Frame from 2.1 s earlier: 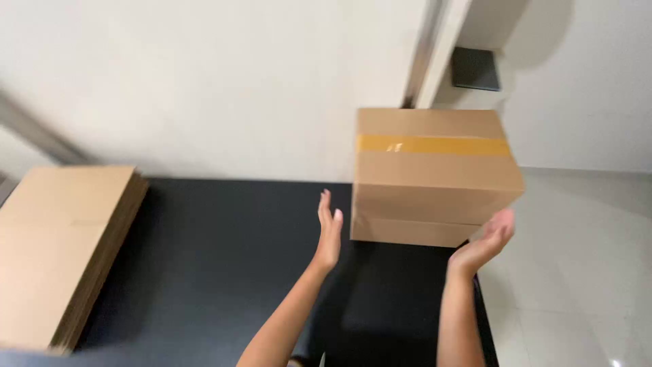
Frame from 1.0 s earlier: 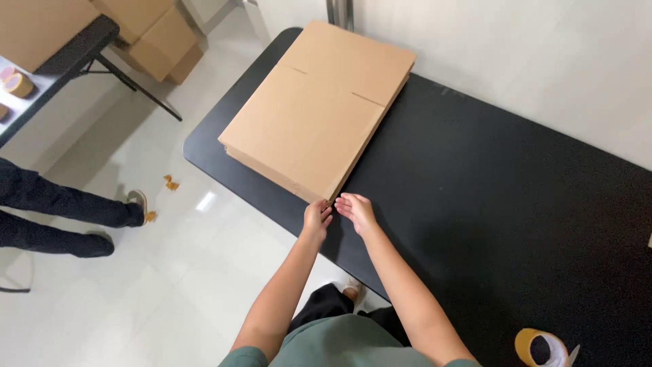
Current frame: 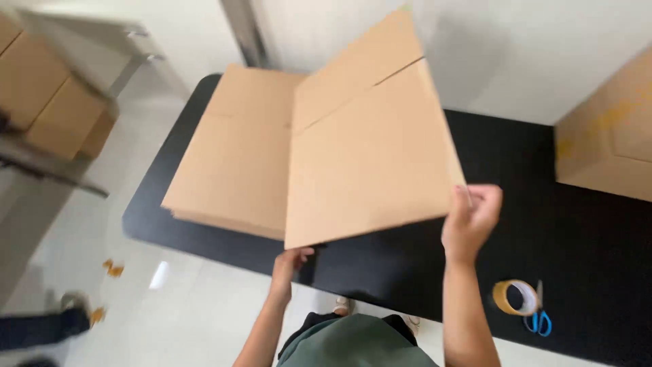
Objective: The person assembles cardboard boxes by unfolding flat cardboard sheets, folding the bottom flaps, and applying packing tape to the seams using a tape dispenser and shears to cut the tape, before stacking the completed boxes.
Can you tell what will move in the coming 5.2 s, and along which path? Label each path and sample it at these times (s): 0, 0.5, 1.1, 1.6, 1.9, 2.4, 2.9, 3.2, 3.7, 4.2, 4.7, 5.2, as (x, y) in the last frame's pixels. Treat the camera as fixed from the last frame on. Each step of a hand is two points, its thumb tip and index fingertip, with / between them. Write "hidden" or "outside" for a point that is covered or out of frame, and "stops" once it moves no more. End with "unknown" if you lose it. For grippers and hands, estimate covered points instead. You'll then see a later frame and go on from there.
brown cardboard box: (367, 148) (489, 162) (492, 170) (484, 164) (444, 160) (458, 195) (457, 190) (458, 191) (449, 194) (454, 192) (457, 201) (465, 203)
left hand: (300, 248)/(311, 251) (484, 278)/(503, 253) (477, 306)/(489, 248) (490, 304)/(475, 245) (511, 269)/(482, 248) (505, 256)/(493, 255) (562, 260)/(545, 262) (551, 254)/(551, 258) (402, 226)/(401, 209) (367, 224)/(350, 175) (402, 204)/(397, 200) (369, 239)/(389, 218)
right hand: (460, 186)/(469, 192) (453, 275)/(463, 251) (452, 307)/(464, 265) (486, 298)/(489, 261) (510, 285)/(522, 244) (580, 249)/(562, 227) (571, 207)/(554, 220) (570, 201)/(556, 216) (571, 206)/(540, 178) (561, 206)/(549, 166) (484, 221)/(481, 188) (503, 218)/(488, 205)

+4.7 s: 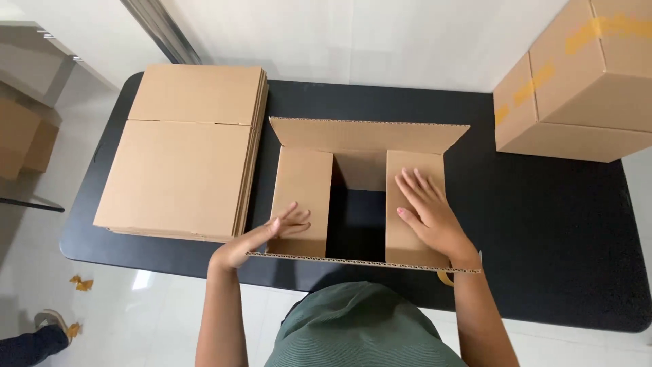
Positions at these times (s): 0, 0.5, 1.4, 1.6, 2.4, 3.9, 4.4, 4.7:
brown cardboard box: (362, 196) (363, 200) (359, 197) (358, 206) (362, 208) (364, 211) (358, 207) (358, 207)
roll of tan packing tape: (446, 276) (446, 276) (446, 276) (446, 276) (446, 276) (372, 205) (335, 197) (328, 195)
left hand: (283, 215)/(304, 201) (244, 258)/(295, 221) (368, 236)/(355, 196) (365, 240)/(356, 198) (377, 239)/(363, 196) (332, 212)/(331, 190) (313, 201)/(310, 184) (317, 200)/(311, 182)
right hand: (399, 209)/(396, 176) (413, 207)/(400, 194) (409, 146)/(414, 110) (405, 155)/(396, 152) (395, 217)/(392, 198) (385, 203)/(374, 201) (340, 181)/(341, 202) (328, 180)/(339, 202)

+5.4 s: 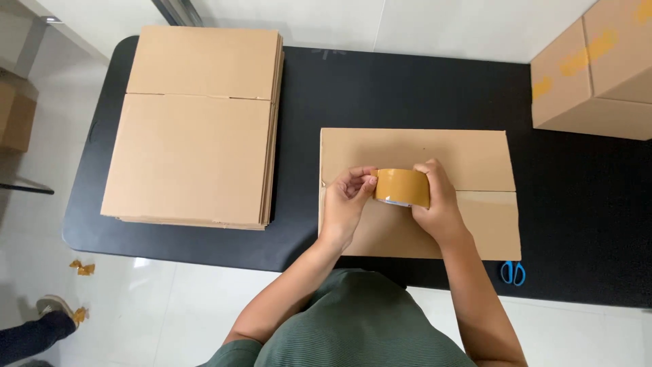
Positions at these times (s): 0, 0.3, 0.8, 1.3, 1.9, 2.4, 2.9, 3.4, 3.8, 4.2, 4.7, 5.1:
brown cardboard box: (418, 192) (418, 192) (418, 192) (418, 192) (418, 192) (418, 192) (418, 192) (418, 195) (424, 190) (424, 190) (434, 193) (424, 192)
roll of tan packing tape: (401, 188) (406, 183) (419, 189) (419, 194) (422, 192) (411, 196) (416, 196) (480, 192) (557, 193) (551, 195) (537, 197) (543, 196)
left hand: (378, 179)/(377, 167) (361, 172)/(348, 148) (263, 180)/(249, 169) (275, 179)/(259, 164) (321, 189)/(306, 177) (306, 197)/(299, 171) (319, 202)/(303, 158) (353, 228)/(354, 148) (355, 218)/(364, 144) (350, 215)/(362, 146) (483, 225)/(437, 175) (586, 244)/(546, 186)
right hand: (420, 191)/(414, 170) (423, 188)/(415, 163) (432, 180)/(418, 170) (429, 182)/(420, 174) (427, 182)/(419, 175) (425, 181)/(416, 174) (431, 189)/(418, 175) (480, 197)/(478, 173) (556, 191)/(556, 176) (546, 192)/(548, 180) (531, 190)/(533, 186) (529, 188)/(535, 184)

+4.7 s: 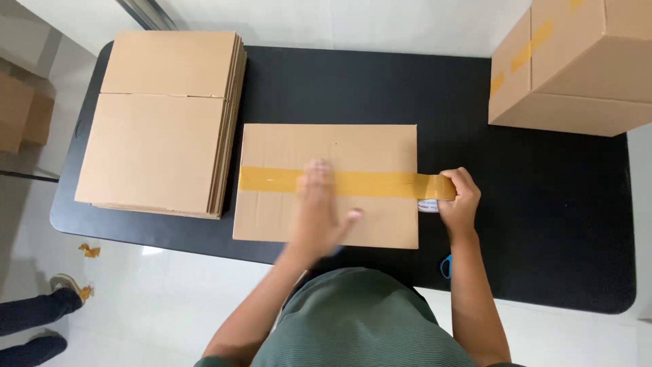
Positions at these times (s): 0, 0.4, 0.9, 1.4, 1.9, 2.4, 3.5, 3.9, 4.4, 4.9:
brown cardboard box: (328, 185) (324, 184) (322, 182) (351, 187) (390, 184) (382, 180) (402, 176) stops
roll of tan packing tape: (436, 191) (439, 189) (433, 192) (460, 201) (326, 177) (339, 181) (372, 174) (379, 176) stops
blue-handled scissors: (446, 266) (446, 266) (446, 266) (446, 266) (446, 266) (446, 266) (446, 266) (446, 266) (450, 254) (507, 275)
left hand: (364, 215)/(327, 167) (455, 236)/(431, 179) (257, 165)/(227, 165) (256, 174)/(264, 175) (292, 186)/(299, 170) (305, 204)/(294, 163) (374, 217)/(334, 166) (380, 224)/(333, 180) (431, 304)/(439, 280) (456, 316)/(478, 315)
right hand: (440, 184)/(437, 180) (436, 183)/(437, 178) (416, 195)/(406, 191) (462, 203)/(464, 185) (347, 182)/(348, 169) (368, 181)/(353, 155) (381, 185)/(402, 153) (491, 256)/(489, 253) (441, 270)/(453, 268) (481, 272)/(493, 273)

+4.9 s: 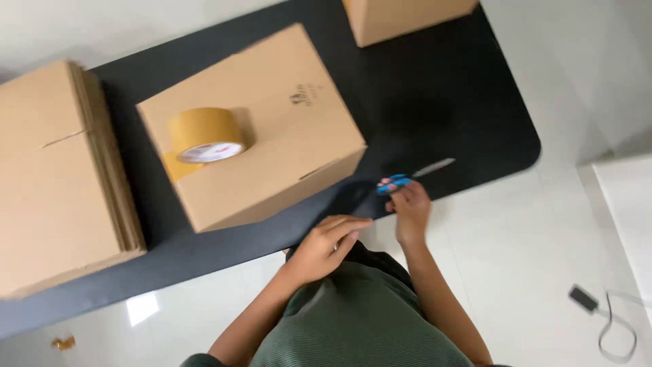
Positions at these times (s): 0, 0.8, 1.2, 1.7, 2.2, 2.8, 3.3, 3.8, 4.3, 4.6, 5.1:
brown cardboard box: (253, 129) (253, 129) (253, 129) (253, 129) (253, 129) (253, 129) (253, 129) (253, 129) (258, 132) (244, 137) (217, 161)
roll of tan packing tape: (207, 135) (195, 137) (181, 135) (164, 135) (161, 131) (132, 145) (393, 181) (385, 170) (374, 178) stops
blue-handled scissors: (410, 177) (258, 208) (212, 200) (192, 178) (208, 175) (292, 154) (424, 166) (405, 170) (410, 173) stops
left hand: (354, 233)/(372, 223) (178, 132)/(187, 84) (161, 137)/(165, 86) (147, 137)/(149, 86) (142, 129)/(142, 81) (115, 168)/(107, 118) (393, 194)/(397, 198) (391, 187)/(394, 181) (227, 193)/(164, 177) (239, 162)/(185, 137) (138, 206)/(129, 167)
right hand: (387, 185)/(398, 182) (243, 260)/(271, 209) (188, 221)/(231, 213) (171, 194)/(213, 195) (201, 195)/(222, 192) (286, 172)/(301, 174) (420, 180)/(430, 175) (408, 187)/(414, 178) (382, 136)/(362, 133) (343, 148)/(343, 138) (159, 240)/(165, 247)

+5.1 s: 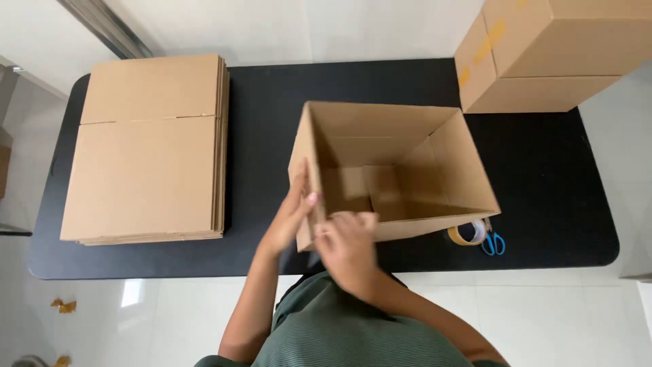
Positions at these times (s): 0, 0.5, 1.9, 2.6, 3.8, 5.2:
brown cardboard box: (387, 173) (363, 179) (366, 182) (363, 188) (361, 192) (355, 190)
roll of tan packing tape: (467, 231) (467, 231) (467, 231) (467, 231) (463, 222) (328, 195)
left hand: (318, 192)/(304, 157) (284, 212)/(277, 160) (379, 225)/(374, 195) (378, 223)/(360, 192) (373, 212)/(358, 186) (307, 206)/(311, 189)
right hand: (317, 228)/(323, 236) (448, 176)/(459, 165) (411, 191)/(416, 166) (386, 196)/(373, 182) (458, 232)/(464, 229) (313, 204)/(312, 215)

